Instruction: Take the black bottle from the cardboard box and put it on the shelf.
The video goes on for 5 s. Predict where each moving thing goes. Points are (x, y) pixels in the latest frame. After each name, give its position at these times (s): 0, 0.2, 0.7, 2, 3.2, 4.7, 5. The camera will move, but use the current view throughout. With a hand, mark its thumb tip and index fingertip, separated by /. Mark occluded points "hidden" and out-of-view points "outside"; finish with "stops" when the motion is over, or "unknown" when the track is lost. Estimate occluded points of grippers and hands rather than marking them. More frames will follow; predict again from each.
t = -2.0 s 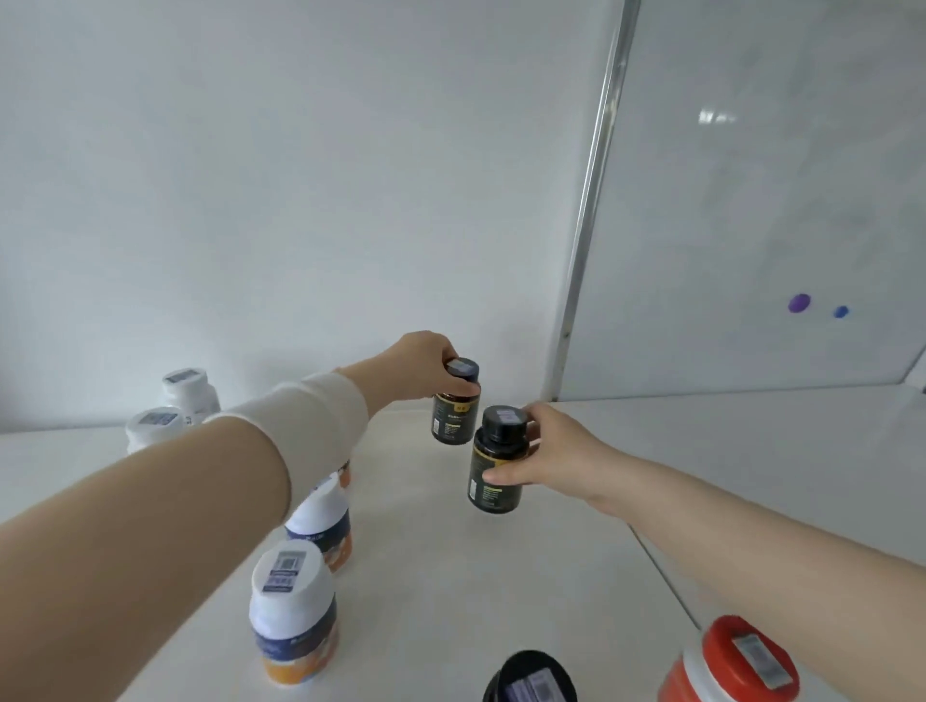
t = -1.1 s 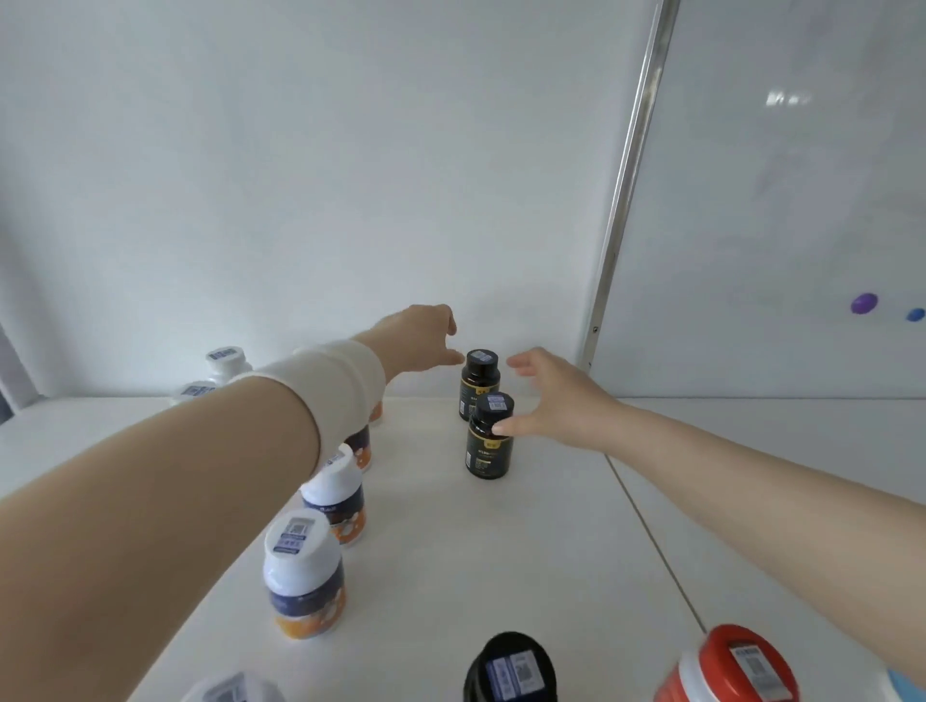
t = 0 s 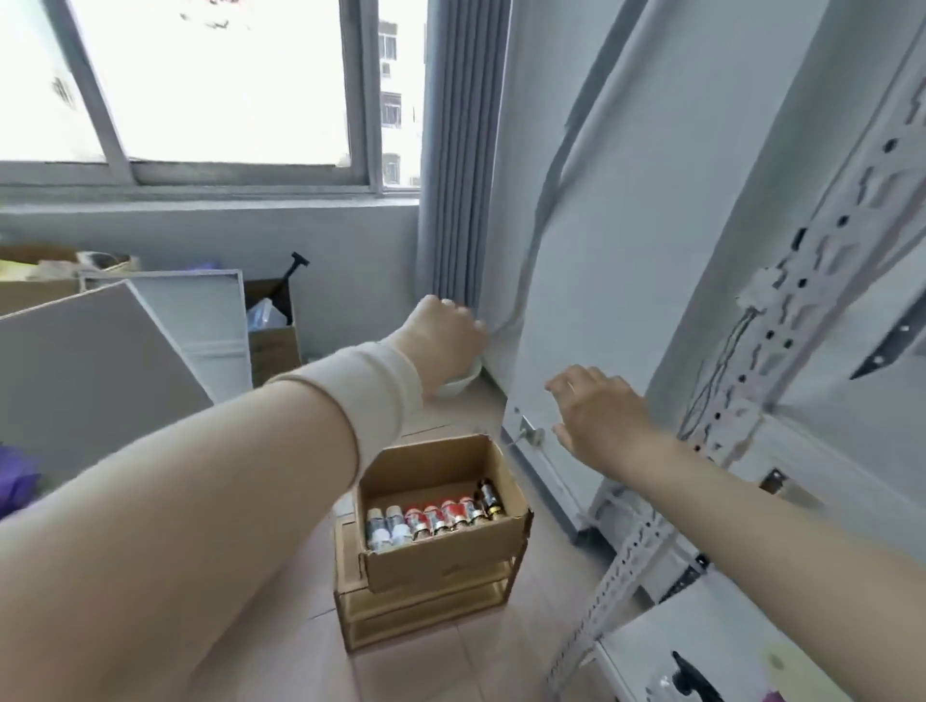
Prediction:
black bottle with gold label: hidden (399, 411) hidden hidden (425, 432) hidden hidden
black bottle with gold label: (491, 498) (491, 498) (491, 498) (480, 495) (466, 437) hidden hidden
left hand: (470, 339)/(473, 321) (411, 382)/(417, 369) (452, 470)/(441, 468) (434, 484)/(425, 490) (425, 417)/(426, 414) unknown
right hand: (555, 414)/(550, 379) (500, 434)/(498, 411) (490, 482)/(489, 473) (483, 497)/(487, 495) (464, 429)/(472, 432) unknown

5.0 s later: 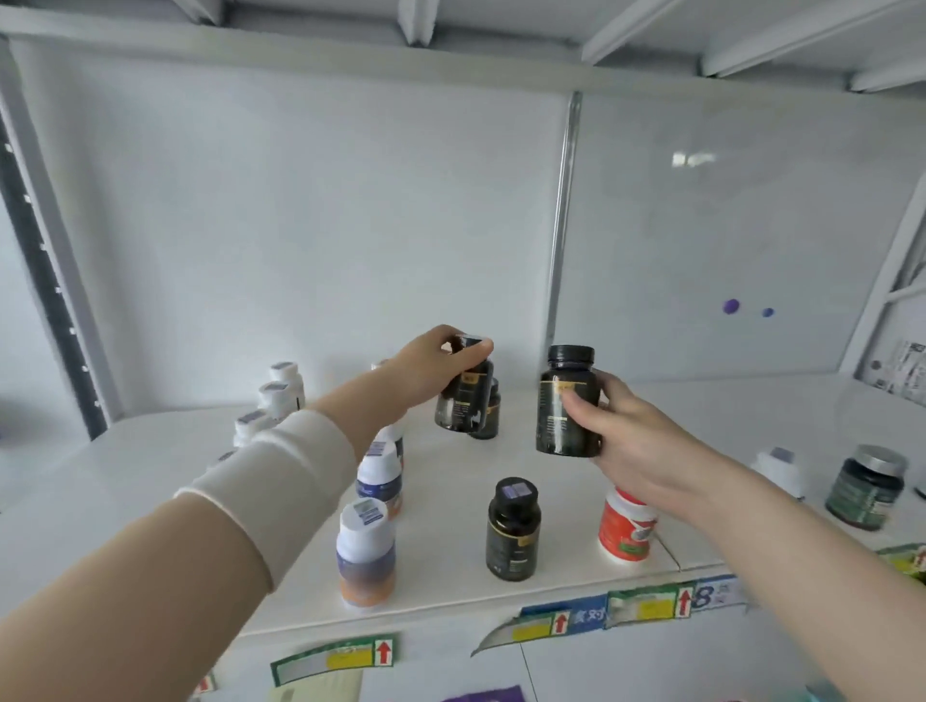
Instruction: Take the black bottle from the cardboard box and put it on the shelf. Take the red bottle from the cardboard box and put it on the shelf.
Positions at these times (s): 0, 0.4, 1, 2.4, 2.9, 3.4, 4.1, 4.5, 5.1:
black bottle with gold label: (463, 388) (484, 409) (490, 422) hidden hidden hidden hidden hidden hidden
black bottle with gold label: (569, 402) (517, 437) (502, 458) hidden hidden hidden hidden hidden hidden
left hand: (492, 336)/(478, 344) (505, 395)/(482, 400) (509, 421)/(494, 402) unknown
right hand: (555, 394)/(552, 370) (507, 452)/(508, 419) (498, 481)/(497, 431) outside outside outside outside outside outside

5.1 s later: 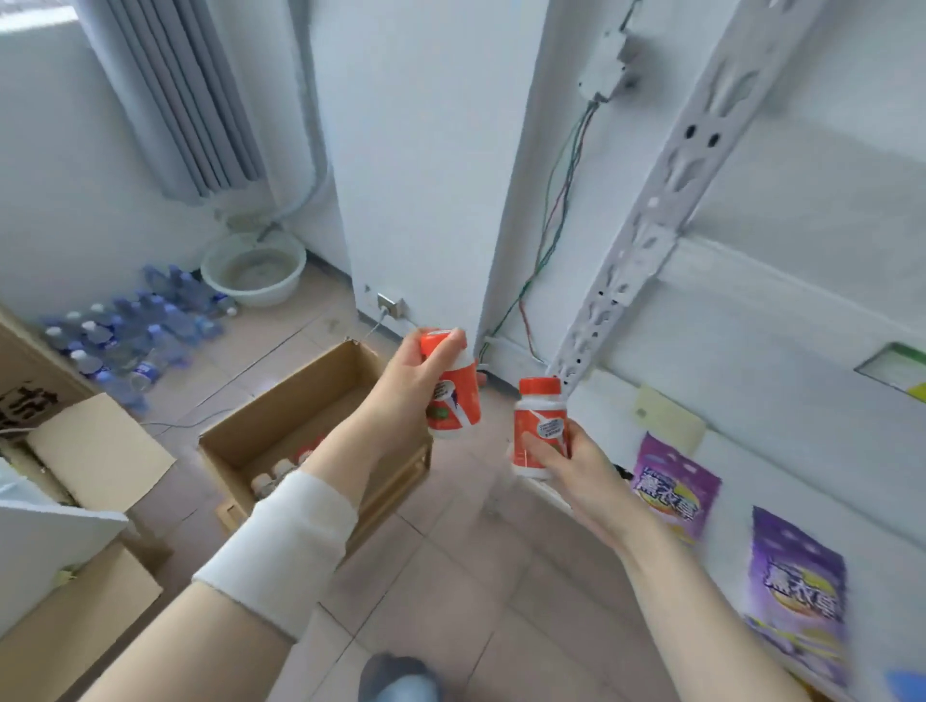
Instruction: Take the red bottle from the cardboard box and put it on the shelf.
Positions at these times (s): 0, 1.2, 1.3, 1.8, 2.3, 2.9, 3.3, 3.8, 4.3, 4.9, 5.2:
red bottle: (450, 382) outside outside outside outside outside outside stops
red bottle: (540, 427) outside outside outside outside outside stops
left hand: (459, 332)/(457, 338) outside outside outside outside outside outside (384, 560)/(357, 524) (327, 508)/(318, 497) (306, 444)/(299, 445) (303, 442)/(296, 438)
right hand: (516, 439)/(521, 422) outside outside outside outside outside outside (472, 552)/(468, 489) (388, 478)/(389, 456) (345, 422)/(351, 413) (329, 440)/(346, 432)

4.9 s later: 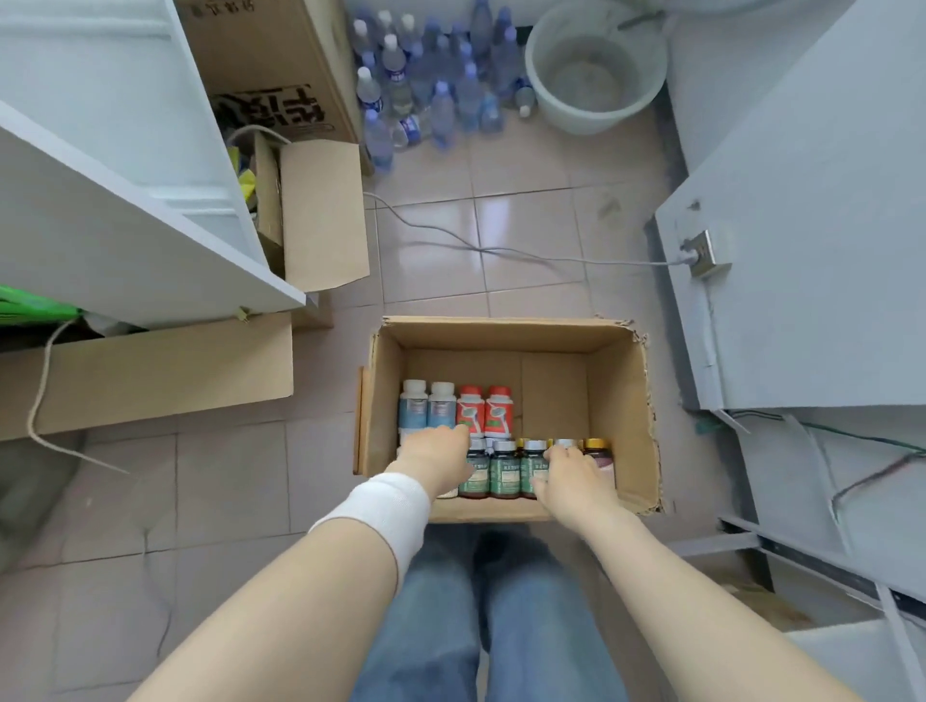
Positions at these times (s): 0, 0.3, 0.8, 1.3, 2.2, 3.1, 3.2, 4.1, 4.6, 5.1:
red bottle: (470, 410) (470, 410) (477, 407) (523, 388) hidden hidden hidden hidden hidden hidden
red bottle: (499, 412) (499, 412) (511, 410) (586, 419) hidden hidden hidden hidden hidden hidden
left hand: (470, 456)/(463, 436) (475, 390)/(472, 371) (487, 390)/(478, 379) (524, 374)/(519, 349) unknown
right hand: (532, 472)/(548, 449) (501, 415)/(524, 409) (498, 415)/(516, 411) (569, 422)/(593, 415) outside unknown

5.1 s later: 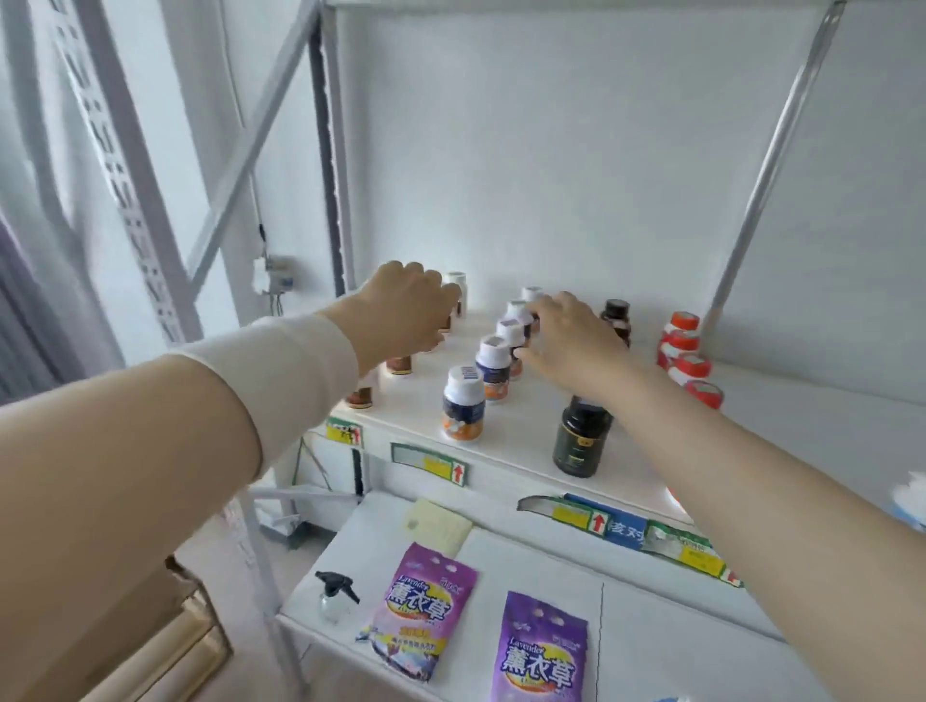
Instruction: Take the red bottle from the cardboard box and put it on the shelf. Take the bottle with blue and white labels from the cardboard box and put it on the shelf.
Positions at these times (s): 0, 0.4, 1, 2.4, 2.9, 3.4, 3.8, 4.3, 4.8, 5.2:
white bottle with blue label: hidden hidden hidden outside outside outside (60, 481) (428, 506) (801, 376) (843, 345)
white bottle with blue label: hidden hidden hidden (3, 656) (26, 574) (24, 542) (95, 538) (480, 648) outside outside
left hand: (445, 325)/(449, 289) outside outside outside outside outside (83, 442)/(102, 444) (457, 443)/(472, 453) (864, 325)/(845, 339) (890, 320)/(874, 314)
right hand: (519, 341)/(530, 302) (99, 388)/(112, 349) outside outside/(29, 660) (15, 585)/(43, 592) (31, 549)/(40, 552) (89, 530)/(130, 542) (461, 636)/(492, 618) outside/(908, 450) (911, 390)/(923, 371)

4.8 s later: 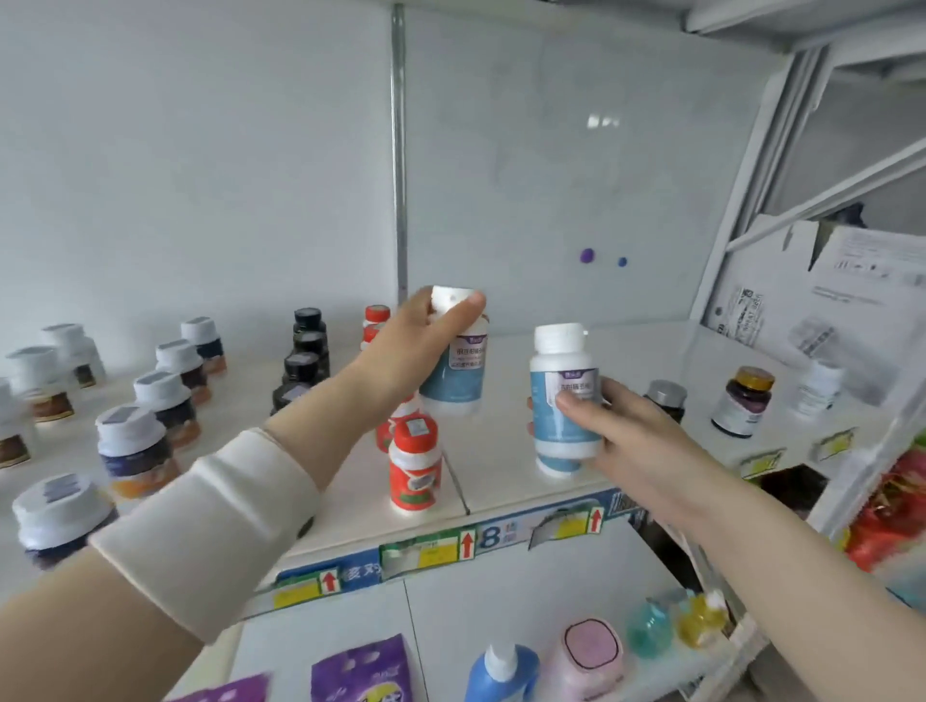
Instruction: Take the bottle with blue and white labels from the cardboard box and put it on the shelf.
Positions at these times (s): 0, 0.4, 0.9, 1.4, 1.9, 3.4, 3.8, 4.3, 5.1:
white bottle with blue label: (454, 347) (493, 303) (486, 312) (480, 313) (504, 296) hidden hidden hidden hidden
white bottle with blue label: (564, 391) (549, 322) (502, 350) (491, 353) (510, 334) hidden hidden hidden hidden
left hand: (479, 289)/(477, 303) (514, 276)/(504, 273) (499, 309)/(482, 302) (490, 311)/(475, 299) (454, 279)/(452, 259) unknown
right hand: (552, 396)/(540, 383) (537, 327)/(542, 310) (499, 359)/(499, 335) (486, 363)/(488, 337) (503, 318)/(496, 277) unknown

